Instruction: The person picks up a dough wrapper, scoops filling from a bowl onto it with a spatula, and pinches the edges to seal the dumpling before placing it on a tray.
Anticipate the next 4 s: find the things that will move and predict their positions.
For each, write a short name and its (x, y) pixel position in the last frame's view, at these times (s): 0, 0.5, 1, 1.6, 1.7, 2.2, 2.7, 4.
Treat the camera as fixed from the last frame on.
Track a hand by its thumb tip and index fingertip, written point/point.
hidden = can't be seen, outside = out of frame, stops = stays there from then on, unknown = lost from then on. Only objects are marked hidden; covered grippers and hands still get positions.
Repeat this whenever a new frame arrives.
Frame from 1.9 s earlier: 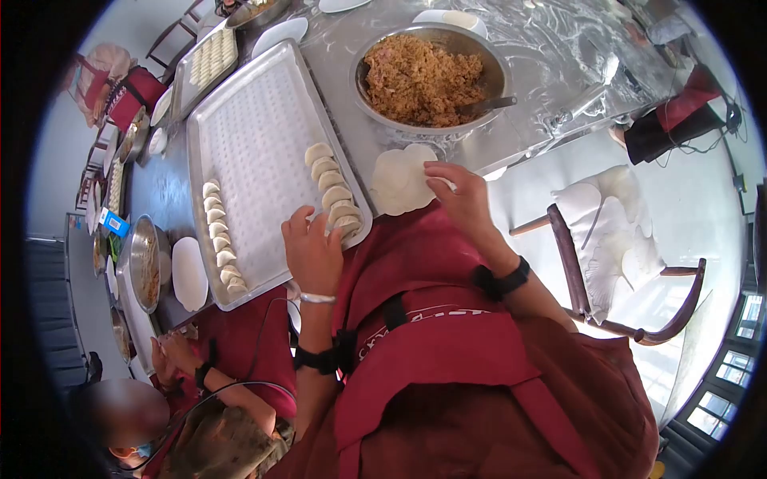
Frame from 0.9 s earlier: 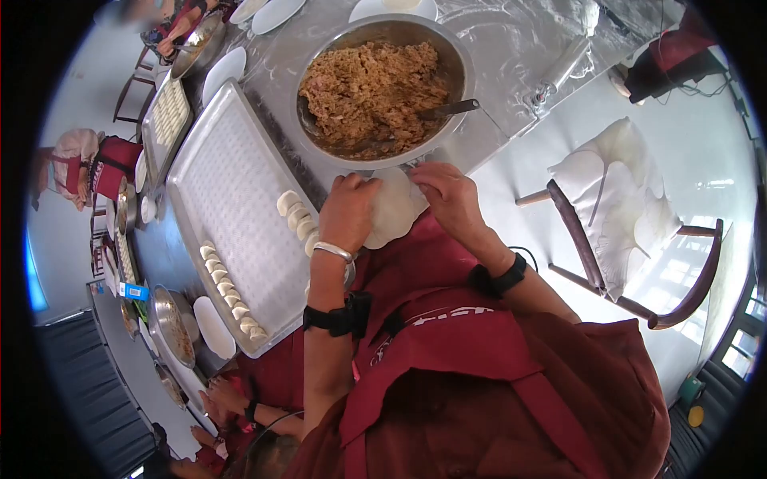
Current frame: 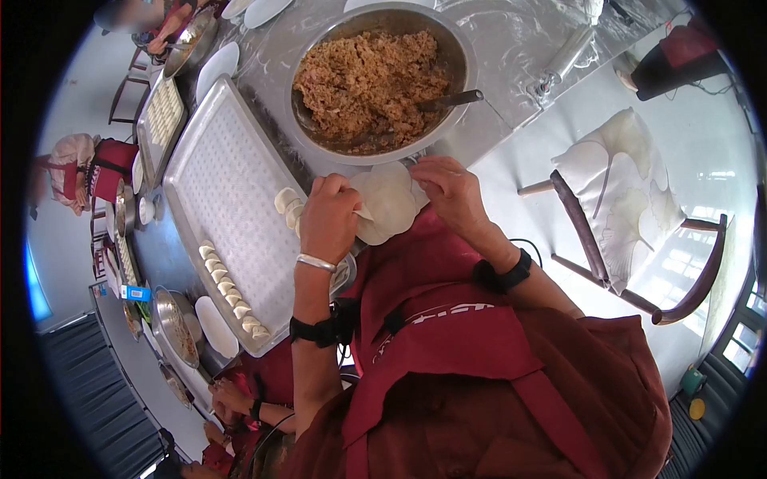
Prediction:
round dough wrapper (dumpling): (363, 214) (339, 225) (338, 230) (359, 200) (350, 205) (341, 204) (338, 213) (335, 221)
left hand: (353, 212)/(353, 207) (330, 223)/(331, 218) (296, 253)/(292, 235) (392, 257)/(389, 234) (386, 246)/(383, 223) (334, 233)/(342, 224) (329, 240)/(337, 233) (348, 252)/(335, 247)
right hand: (421, 185)/(415, 175) (348, 228)/(340, 200) (350, 241)/(342, 227) (362, 184)/(346, 181) (350, 190)/(333, 187) (350, 193)/(328, 187) (345, 203)/(323, 199) (340, 206)/(317, 205)

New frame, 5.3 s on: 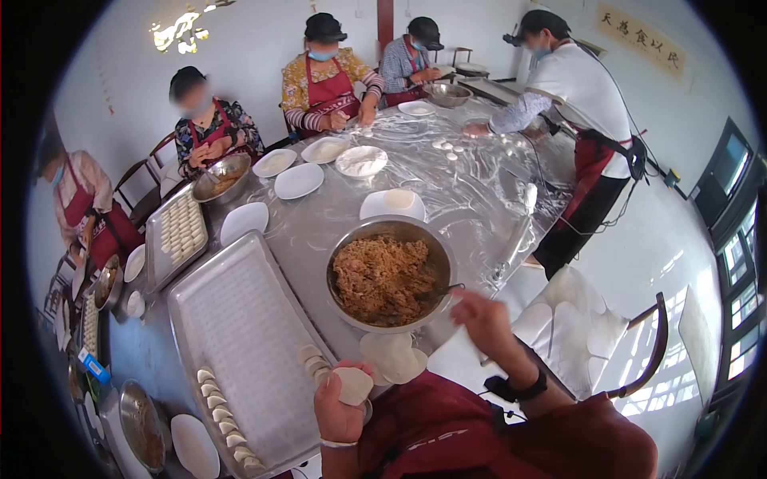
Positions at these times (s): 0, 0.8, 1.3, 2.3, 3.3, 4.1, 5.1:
round dough wrapper (dumpling): (351, 386) (377, 378) (382, 369) (380, 369) (368, 310) (360, 335) (388, 335)
metal filling spatula: (439, 292) (432, 286) (438, 265) (427, 260) (402, 310) (410, 313) (430, 283)
left hand: (335, 375)/(347, 364) (373, 369)/(376, 357) (378, 364)/(377, 351) (375, 363)/(374, 350) (334, 300)/(360, 289) (326, 330)/(354, 313) (350, 321)/(384, 312)
right hand: (454, 315)/(453, 297) (436, 277)/(435, 276) (439, 255)/(437, 254) (429, 251)/(428, 254) (419, 315)/(413, 308) (436, 294)/(425, 294) (460, 277)/(451, 271)

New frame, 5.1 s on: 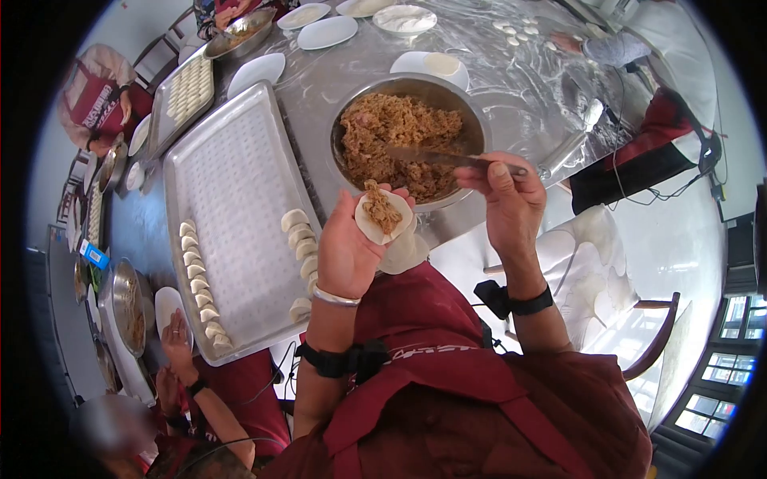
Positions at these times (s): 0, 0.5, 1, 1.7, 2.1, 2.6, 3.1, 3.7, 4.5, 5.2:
round dough wrapper (dumpling): (383, 216) (401, 202) (404, 202) (396, 217) (382, 223) (375, 232) (368, 246) (345, 231) (343, 237) (346, 248)
metal filling spatula: (455, 160) (464, 168) (450, 182) (444, 198) (461, 176) (460, 185) stops
left hand: (339, 189)/(387, 185) (359, 170)/(407, 173) (364, 172)/(408, 175) (357, 189)/(400, 190) (341, 198)/(386, 195) (326, 210)/(373, 199) (388, 255)/(380, 210) (334, 237)/(332, 206) (340, 243)/(334, 213) (344, 251)/(339, 224)
right hand: (498, 165)/(487, 154) (496, 166)/(485, 159) (490, 169)/(478, 166) (479, 180)/(468, 178) (472, 169)/(473, 164) (415, 256)/(403, 235) (384, 241)/(386, 229) (383, 233)/(384, 208) (360, 237)/(357, 222) (359, 250)/(359, 235)

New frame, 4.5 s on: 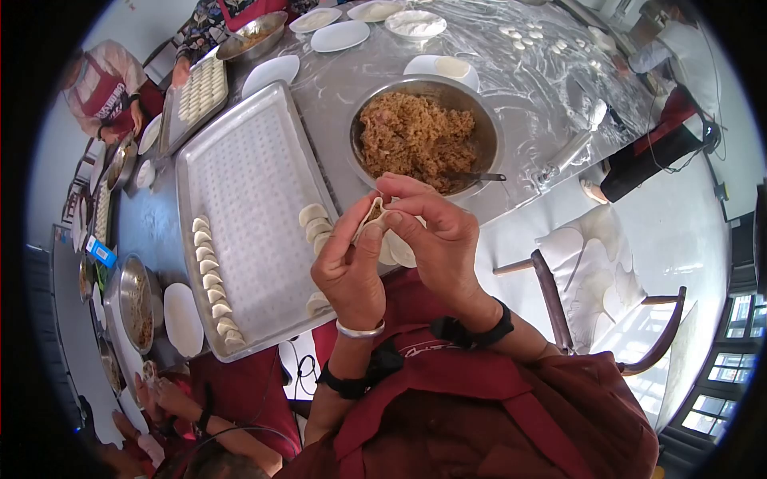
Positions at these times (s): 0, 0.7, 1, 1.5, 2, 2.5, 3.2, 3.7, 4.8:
round dough wrapper (dumpling): (372, 219) (375, 229) (381, 232) (378, 237) (383, 240) (382, 229) (373, 237) (371, 247) hidden
left hand: (369, 225)/(362, 198) (374, 232)/(368, 207) (381, 236)/(377, 210) (377, 237)/(380, 210) (380, 240)/(379, 199) (379, 236)/(373, 204) (385, 243)/(372, 204) (389, 249)/(376, 205) (385, 261)/(381, 221)
right hand: (389, 219)/(386, 205) (389, 231)/(389, 215) (393, 234)/(391, 218) (388, 244)/(387, 227) (395, 234)/(388, 220) (389, 228)/(390, 217) (377, 247)/(377, 232) (376, 253)/(372, 237) (371, 266)/(366, 253)

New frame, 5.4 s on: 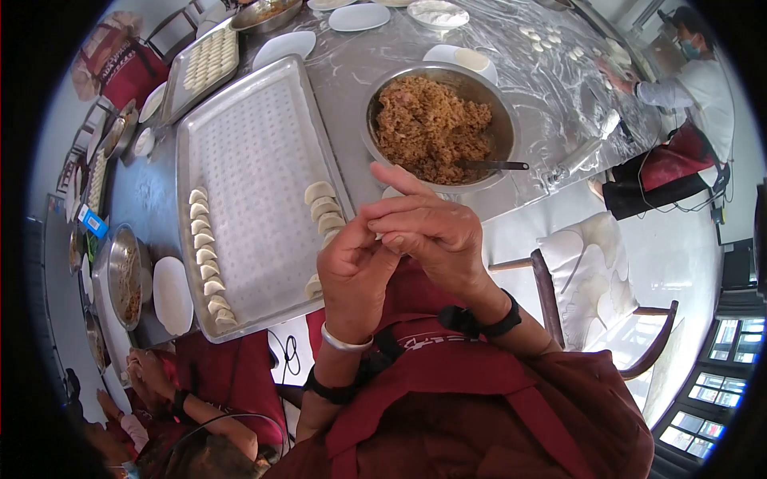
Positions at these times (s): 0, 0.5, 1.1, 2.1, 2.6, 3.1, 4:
round dough wrapper (dumpling): (380, 236) (380, 223) (382, 221) (391, 224) (397, 232) (404, 246) (396, 231)
left hand: (399, 239)/(391, 204) (353, 226)/(375, 190) (362, 228)/(375, 183) (364, 224)/(385, 181) (345, 223)/(396, 193) (359, 225)/(410, 209) (398, 236)/(392, 199)
right hand: (387, 253)/(373, 218) (379, 241)/(367, 198) (379, 230)/(376, 173) (399, 221)/(397, 195) (405, 233)/(398, 210) (410, 251)/(404, 234) (399, 235)/(400, 221)

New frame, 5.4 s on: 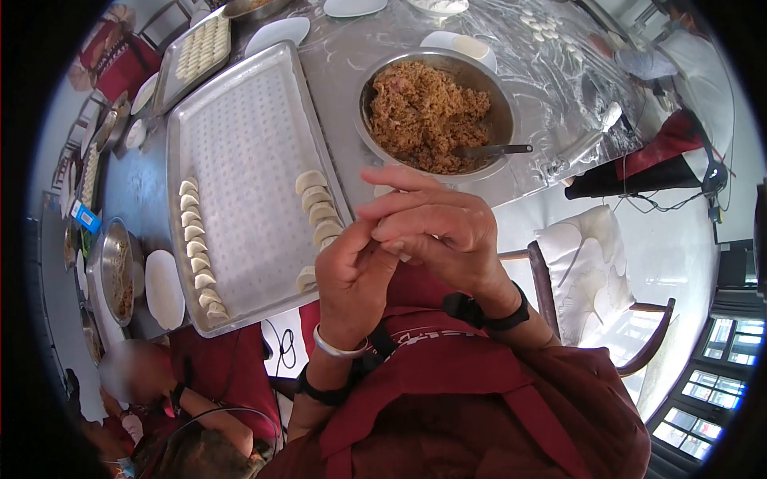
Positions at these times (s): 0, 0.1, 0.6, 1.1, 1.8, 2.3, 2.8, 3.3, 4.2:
round dough wrapper (dumpling): (401, 253) (394, 241) (385, 240) (379, 236) (376, 237) (371, 228) (375, 226) (368, 234) (296, 249)
left hand: (398, 237)/(403, 215) (391, 239)/(390, 208) (394, 248)/(385, 218) (395, 246)/(376, 204) (342, 229)/(373, 188) (349, 224)/(380, 184) (322, 224)/(368, 188) (311, 219)/(366, 196) (293, 252)/(297, 237)
right hand: (386, 252)/(382, 231) (388, 256)/(380, 225) (377, 260)/(368, 233) (375, 256)/(365, 218) (377, 247)/(365, 214) (370, 247)/(357, 203) (370, 240)/(362, 190) (367, 240)/(366, 193) (441, 240)/(436, 225)

